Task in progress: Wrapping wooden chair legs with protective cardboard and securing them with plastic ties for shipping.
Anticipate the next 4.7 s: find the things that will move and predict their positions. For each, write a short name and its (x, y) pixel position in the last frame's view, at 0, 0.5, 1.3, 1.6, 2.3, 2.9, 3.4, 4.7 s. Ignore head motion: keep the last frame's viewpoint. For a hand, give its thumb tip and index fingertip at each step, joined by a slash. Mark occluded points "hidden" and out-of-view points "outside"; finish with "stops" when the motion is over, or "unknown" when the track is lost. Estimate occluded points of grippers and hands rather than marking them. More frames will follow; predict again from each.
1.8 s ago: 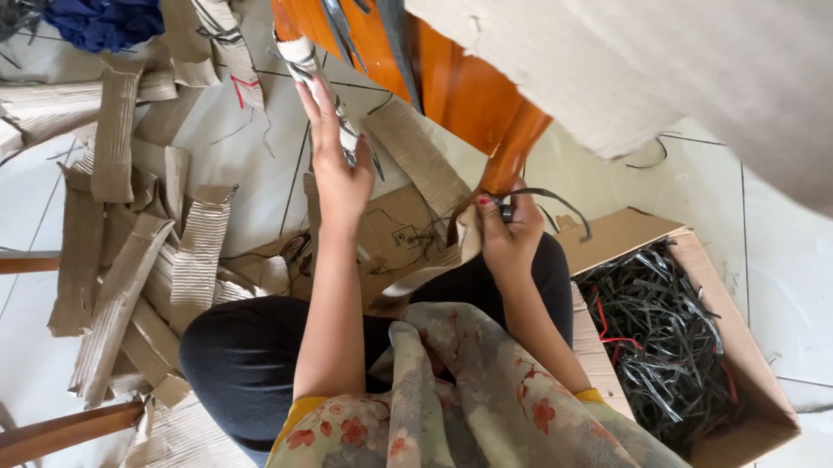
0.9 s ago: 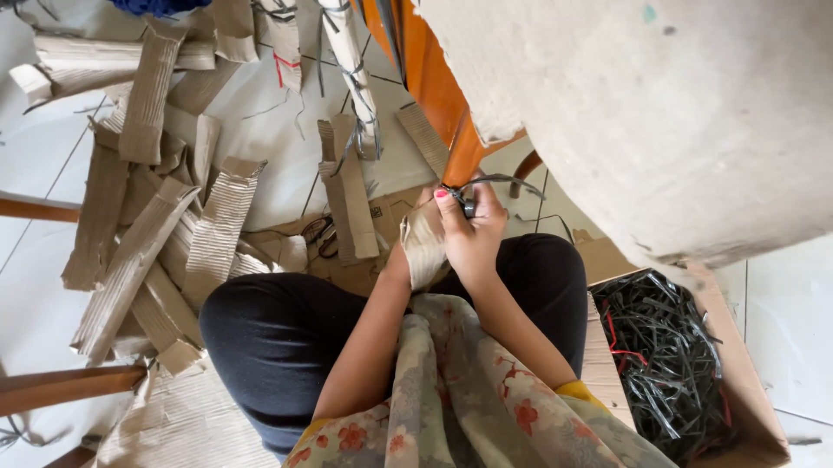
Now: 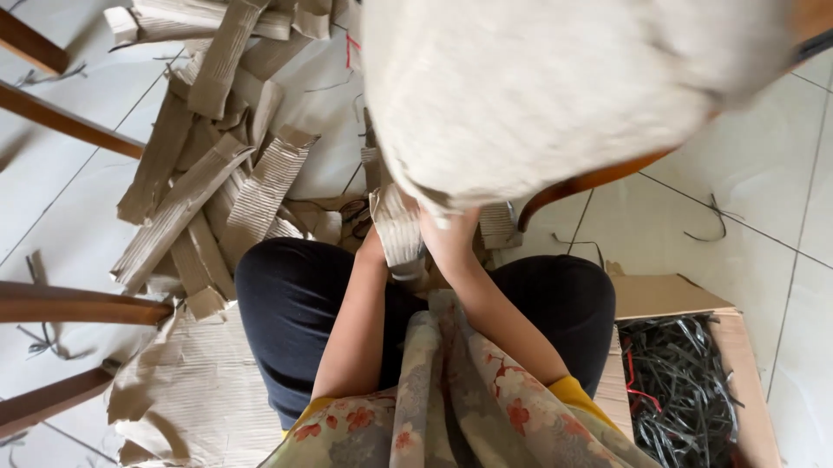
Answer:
corrugated cardboard strip: (398, 229) (405, 236) (423, 239) hidden hidden hidden hidden hidden
long black plastic tie: (479, 194) (449, 199) hidden hidden (455, 221) hidden hidden (464, 234)
left hand: (427, 211)/(421, 184) (391, 215)/(382, 190) (405, 197)/(392, 173) (424, 202)/(410, 178) (429, 195)/(414, 175) (418, 189)/(406, 172) (389, 163)/(388, 151) (467, 212)/(482, 208)
right hand: (415, 182)/(434, 166) (429, 186)/(437, 179) (445, 169)/(440, 171) (427, 162)/(422, 161) (486, 186)/(487, 197) (459, 178)/(454, 172) (438, 157)/(436, 146) (472, 186)/(463, 149)

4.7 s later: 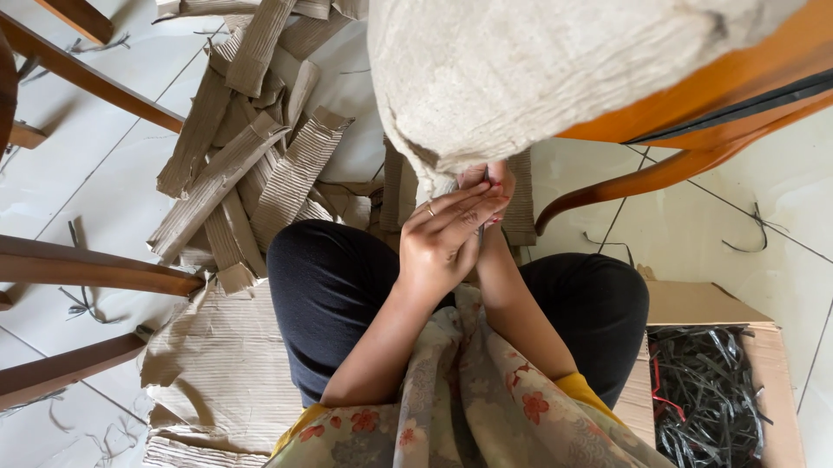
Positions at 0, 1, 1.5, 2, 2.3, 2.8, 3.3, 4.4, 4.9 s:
corrugated cardboard strip: hidden (440, 226) (442, 219) (444, 214) (441, 216) hidden hidden (443, 199) (440, 188)
long black plastic tie: (482, 229) (507, 171) (463, 216) (367, 212) (371, 209) (356, 71) hidden (441, 194) (441, 168)
left hand: (487, 208)/(503, 204) (465, 161)/(479, 162) (467, 159)/(485, 158) (452, 173)/(447, 170) (444, 166)/(437, 188) (437, 181)/(412, 111) (448, 174)/(444, 158) (447, 177)/(435, 187) (427, 186)/(438, 154)
right hand: (491, 180)/(483, 142) (510, 188)/(502, 175) (511, 185)/(479, 164) (474, 168)/(486, 157) (475, 169)/(474, 168) (478, 155)/(464, 170) (470, 165)/(471, 186) (471, 173)/(458, 165) (456, 161)/(461, 154)

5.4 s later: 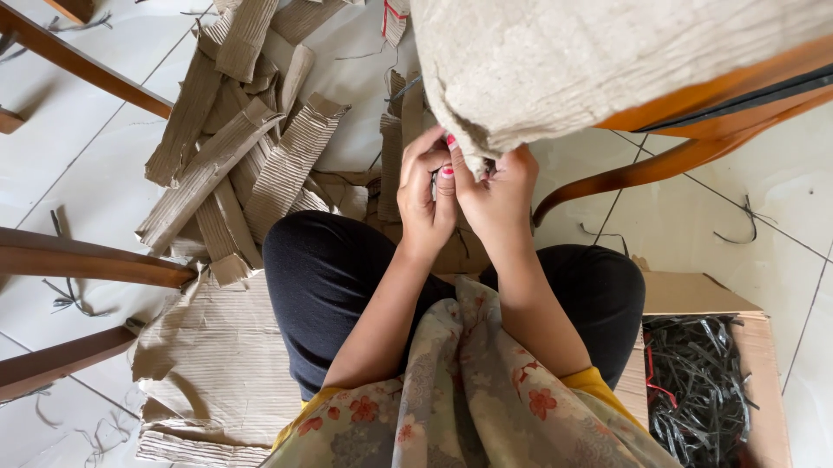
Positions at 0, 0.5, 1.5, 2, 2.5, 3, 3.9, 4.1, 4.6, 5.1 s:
long black plastic tie: (440, 170) (448, 180) (462, 198) hidden hidden hidden (353, 166) (407, 240) (545, 217) hidden
left hand: (449, 164)/(459, 160) (452, 160)/(462, 156) (416, 156)/(417, 132) (410, 169)/(412, 144) (406, 168)/(412, 151) (403, 157)/(401, 136) (432, 165)/(440, 162) (449, 167)/(434, 173) (421, 178)/(411, 183) (425, 180)/(419, 184)
right hand: (458, 148)/(472, 135) (481, 151)/(514, 122) (488, 184)/(476, 192) (485, 196)/(472, 209) (483, 173)/(469, 178) (530, 204)/(517, 203) (497, 160)/(479, 150) (501, 160)/(483, 166) (493, 198)/(489, 212) (484, 191)/(488, 196)

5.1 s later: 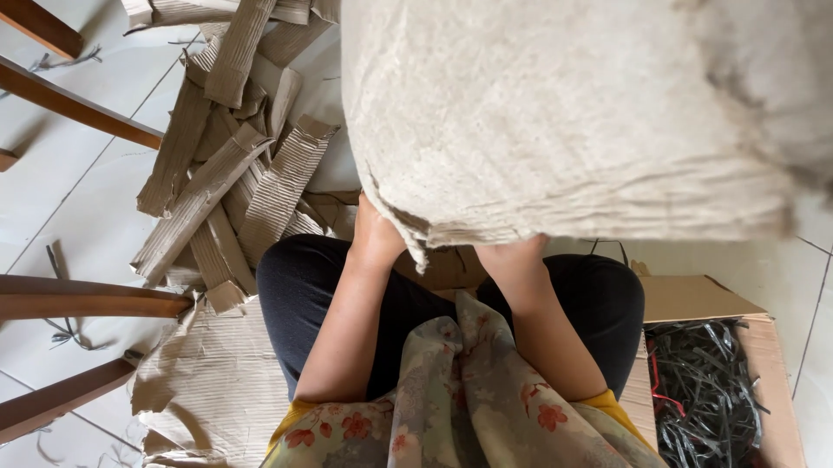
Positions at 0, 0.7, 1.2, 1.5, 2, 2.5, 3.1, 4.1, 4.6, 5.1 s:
left hand: (413, 193)/(407, 197) (426, 213)/(424, 215) (450, 222)/(448, 206) (428, 203)/(403, 173) (421, 206)/(368, 157) (412, 168)/(381, 130) (410, 222)/(393, 201) (439, 257)/(437, 245) (454, 283)/(464, 286) (438, 289)/(436, 274)
right hand: (467, 202)/(471, 207) (456, 196)/(479, 221) (471, 213)/(469, 202) (475, 212)/(475, 201) (510, 232)/(512, 222) (487, 209)/(491, 196) (478, 215)/(482, 204) (463, 256)/(467, 251) (498, 232)/(501, 230) (481, 241)/(477, 238)

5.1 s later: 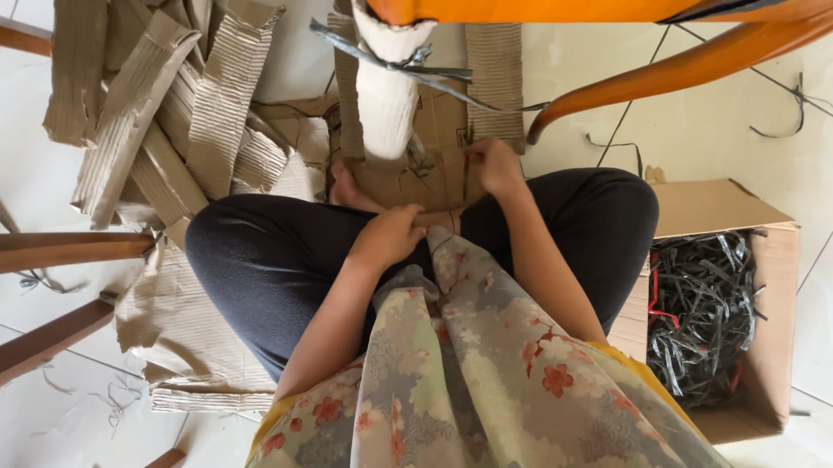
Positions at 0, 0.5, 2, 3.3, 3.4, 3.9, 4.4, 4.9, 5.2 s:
corrugated cardboard strip: (387, 94) (387, 94) (382, 74) hidden hidden (365, 101) stops
thin black plastic tie: (463, 182) (455, 177) (394, 114) (333, 141) (334, 146) (377, 136) (424, 125) (407, 123) (409, 121)
left hand: (423, 230)/(419, 209) (410, 224)/(404, 203) (381, 94)/(364, 76) (372, 110)/(373, 104) (363, 114)/(368, 111) (359, 123)/(362, 105) (398, 121)/(402, 119) (437, 125)/(446, 136) (427, 125)/(432, 120)
right hand: (471, 158)/(466, 153) (460, 153)/(460, 148) (401, 107)/(405, 62) (381, 103)/(403, 119) (383, 105)/(403, 121) (392, 117)/(428, 125) (446, 114)/(434, 111) (445, 151)/(438, 159) (425, 168)/(430, 187)

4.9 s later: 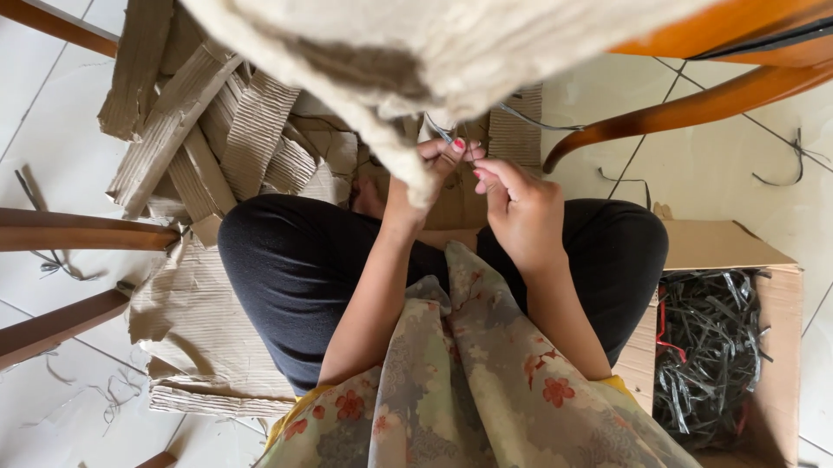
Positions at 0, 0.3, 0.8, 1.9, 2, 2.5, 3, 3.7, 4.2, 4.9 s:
thin black plastic tie: (449, 138) (451, 137) (448, 143) (441, 132) (443, 131) (446, 135) (446, 154) (420, 145) (422, 122) (437, 118)
left hand: (476, 143)/(481, 154) (467, 141)/(470, 139) (457, 154)/(454, 173) (439, 133)/(443, 135) (436, 133)/(442, 135) (447, 146)/(423, 128) (438, 149)/(439, 151) (386, 117)/(402, 130) (365, 112)/(366, 104) (428, 134)/(433, 126)
right hand: (483, 166)/(476, 172) (461, 180)/(463, 198) (455, 132)/(458, 134) (455, 138)/(454, 144) (447, 137)/(453, 142) (456, 141)/(464, 141) (454, 155)/(459, 156) (430, 180)/(436, 201) (473, 123)/(466, 136) (471, 123)/(473, 131)

